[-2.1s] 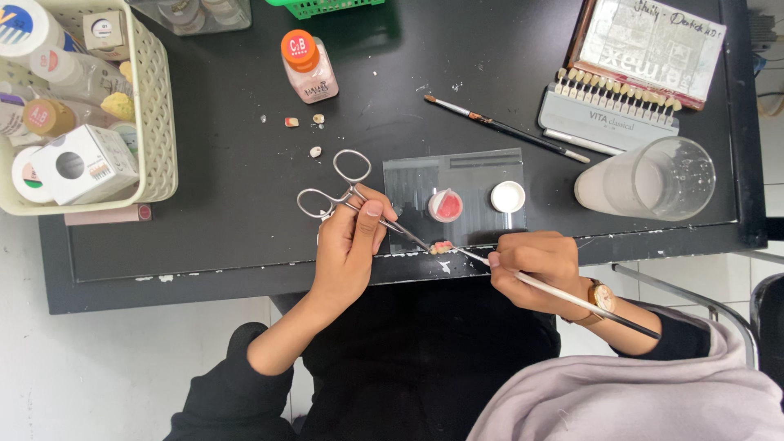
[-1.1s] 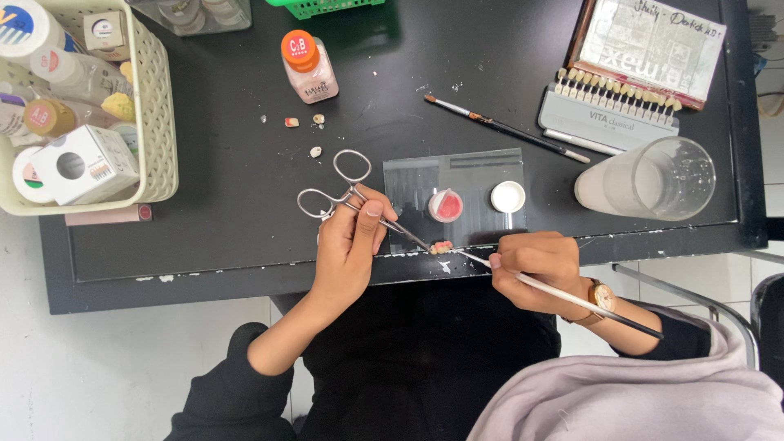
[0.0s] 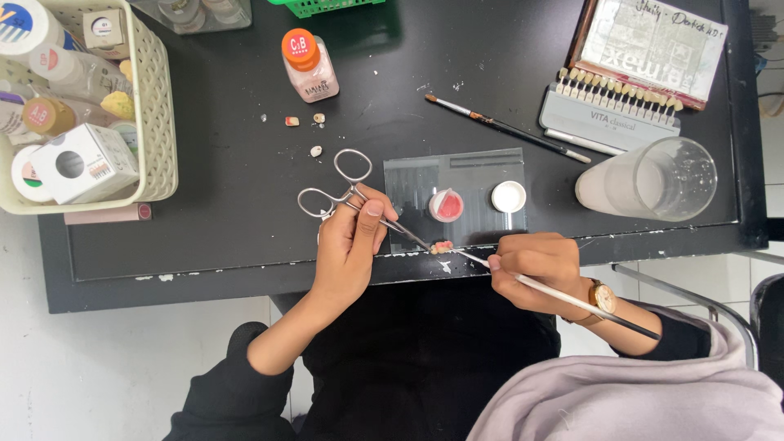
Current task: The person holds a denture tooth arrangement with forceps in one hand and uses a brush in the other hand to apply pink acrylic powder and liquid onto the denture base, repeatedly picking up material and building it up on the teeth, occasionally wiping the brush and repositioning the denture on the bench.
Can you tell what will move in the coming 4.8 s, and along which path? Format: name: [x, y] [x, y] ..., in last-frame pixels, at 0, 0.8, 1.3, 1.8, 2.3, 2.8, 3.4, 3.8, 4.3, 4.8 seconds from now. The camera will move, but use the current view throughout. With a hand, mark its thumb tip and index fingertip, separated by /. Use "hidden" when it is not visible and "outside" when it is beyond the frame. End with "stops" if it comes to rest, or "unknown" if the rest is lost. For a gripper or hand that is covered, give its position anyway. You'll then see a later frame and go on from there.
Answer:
steel forceps: [365, 209] [365, 210] [367, 210] [367, 209] [371, 207] [365, 230] [347, 244] [356, 228] [363, 221] [359, 218]
denture tooth arrangement with pink base: [441, 247] [441, 247] [441, 247] [441, 246] [443, 243] [447, 266] [441, 279] [441, 260] [439, 250] [437, 243]
white-handled brush: [557, 294] [553, 295] [626, 270] [740, 166] [606, 193] [468, 220] [441, 242] [461, 239] [466, 242] [565, 268]
crumpled white tissue: [326, 216] [326, 216] [326, 216] [326, 216] [326, 216] [326, 216] [357, 209] [375, 206] [381, 202] [381, 202]
left hand: [373, 203]/[390, 220] [374, 203]/[389, 220] [375, 204]/[390, 221] [374, 201]/[389, 218] [377, 197]/[391, 215] [367, 221]/[386, 237] [342, 240]/[368, 252] [356, 222]/[377, 237] [368, 211]/[386, 229] [363, 209]/[380, 224]
right hand: [490, 257]/[507, 268] [487, 257]/[508, 268] [608, 282]/[593, 253] [714, 153]/[708, 168] unknown

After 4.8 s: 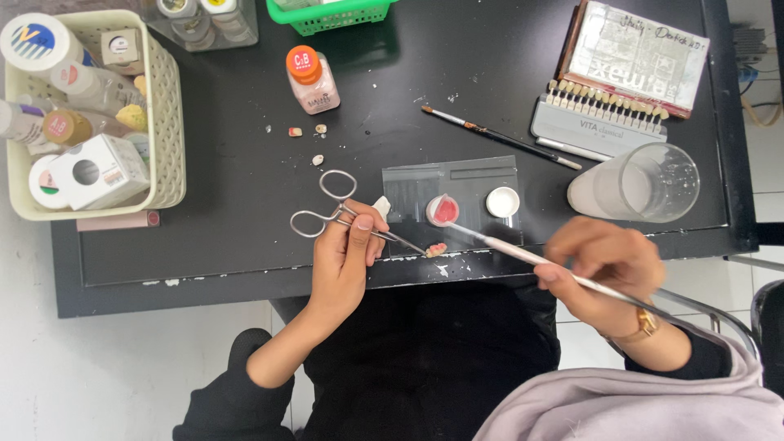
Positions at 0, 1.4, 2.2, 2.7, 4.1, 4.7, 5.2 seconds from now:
white-handled brush: [561, 272] [538, 301] [540, 302] stops
right hand: [551, 267]/[567, 252] [474, 272]/[494, 274] [476, 274]/[495, 275] [475, 273]/[495, 275] [477, 270]/[498, 274] stops

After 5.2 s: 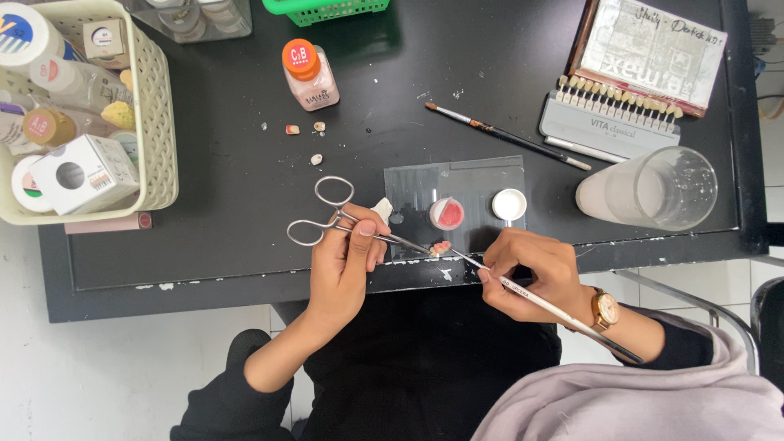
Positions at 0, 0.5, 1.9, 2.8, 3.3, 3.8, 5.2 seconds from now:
steel forceps: [358, 229] [358, 229] [357, 229] [342, 231] [289, 232] [307, 226] [333, 220]
denture tooth arrangement with pink base: [441, 247] [441, 248] [441, 247] [436, 257] [406, 236] [414, 231] [420, 238]
white-handled brush: [546, 305] [546, 305] [550, 307] [521, 272] [461, 285] [476, 275] [533, 282]
left hand: [364, 224]/[380, 233] [365, 224]/[381, 233] [364, 223]/[380, 233] [338, 224]/[359, 237] [281, 226]/[308, 233] [299, 220]/[324, 226] [339, 214]/[357, 226]
right hand: [482, 268]/[504, 274] [483, 269]/[504, 273] [486, 271]/[505, 275] [490, 256]/[511, 253] [438, 278]/[431, 261] [450, 283]/[446, 258] [487, 263]/[513, 259]

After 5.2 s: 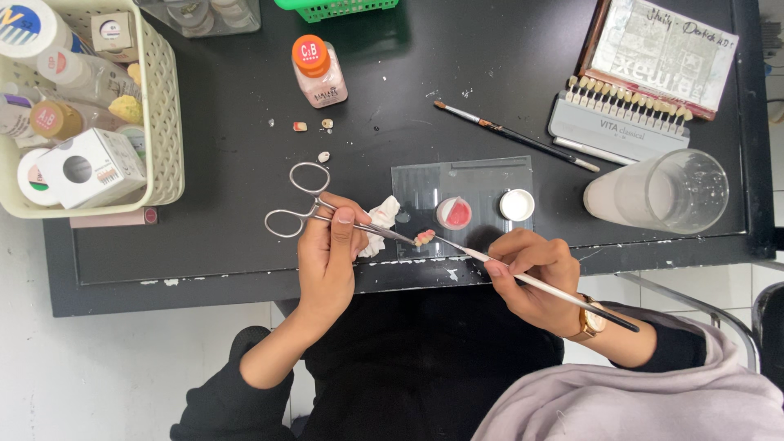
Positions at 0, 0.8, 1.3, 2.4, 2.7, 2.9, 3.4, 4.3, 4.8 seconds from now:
steel forceps: [337, 218] [337, 218] [336, 216] [280, 198] [287, 204] [287, 201] [293, 199] [292, 198] [303, 216]
denture tooth arrangement with pink base: [424, 238] [424, 237] [426, 246] [376, 211] [378, 217] [378, 217] [381, 220] [382, 219] [403, 230]
white-handled brush: [537, 283] [541, 286] [555, 294] [455, 279] [456, 280] [456, 282] [466, 279] [470, 279] [507, 295]
left hand: [344, 212]/[361, 224] [345, 212]/[361, 225] [327, 201]/[350, 219] [271, 189]/[294, 202] [282, 196]/[304, 207] [286, 192]/[308, 202] [292, 190]/[310, 201] [292, 189]/[311, 203] [291, 205]/[318, 217]
right hand: [491, 263]/[518, 259] [493, 265]/[520, 262] [520, 281]/[549, 273] [428, 276]/[446, 272] [430, 274]/[448, 273] [432, 274]/[451, 275] [443, 271]/[461, 270] [446, 271]/[464, 272] [478, 284]/[492, 280]

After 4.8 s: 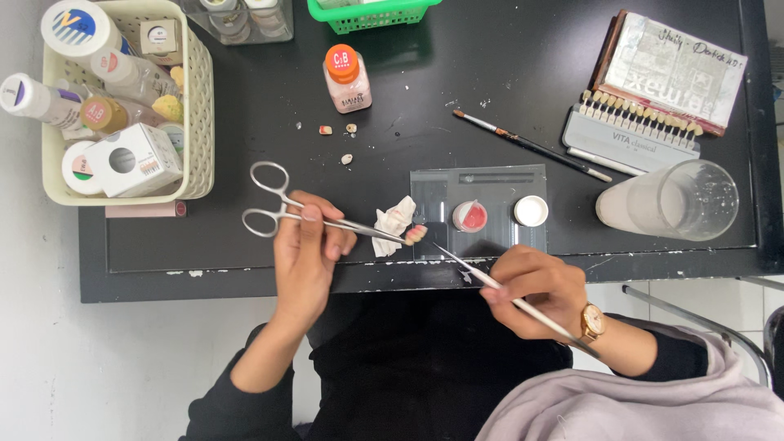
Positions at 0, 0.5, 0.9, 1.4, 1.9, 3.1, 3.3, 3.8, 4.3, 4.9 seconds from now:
steel forceps: [320, 217] [340, 231] [341, 231] [341, 231] [343, 232] [348, 228] stops
denture tooth arrangement with pink base: [415, 234] [437, 244] [438, 248] [438, 249] [439, 249] [438, 258] stops
white-handled brush: [517, 301] [535, 300] [538, 304] [538, 305] [537, 304] [536, 296] [554, 300] [572, 301] [555, 271] [585, 258]
left hand: [309, 206]/[333, 218] [338, 224]/[358, 232] [338, 224]/[359, 234] [338, 226]/[359, 235] [340, 226]/[361, 237] [338, 217]/[360, 231] [339, 217]/[362, 232] stops
right hand: [488, 290]/[503, 287] [503, 281]/[519, 279] [496, 281]/[516, 281] [495, 282]/[514, 284] [492, 282]/[512, 283] [504, 281]/[522, 276] [512, 275]/[532, 274] [522, 266]/[540, 273] [530, 256]/[547, 252] [529, 243]/[522, 231]

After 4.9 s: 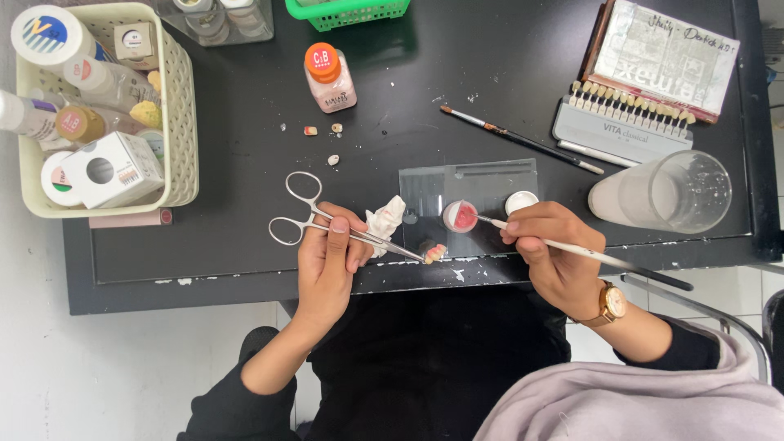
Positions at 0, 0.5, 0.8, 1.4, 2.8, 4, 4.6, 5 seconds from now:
white-handled brush: [581, 251] [574, 243] [587, 237] [563, 255] stops
right hand: [524, 239]/[516, 226] [520, 238]/[510, 227] [542, 238]/[528, 225] [514, 253]/[537, 240] stops

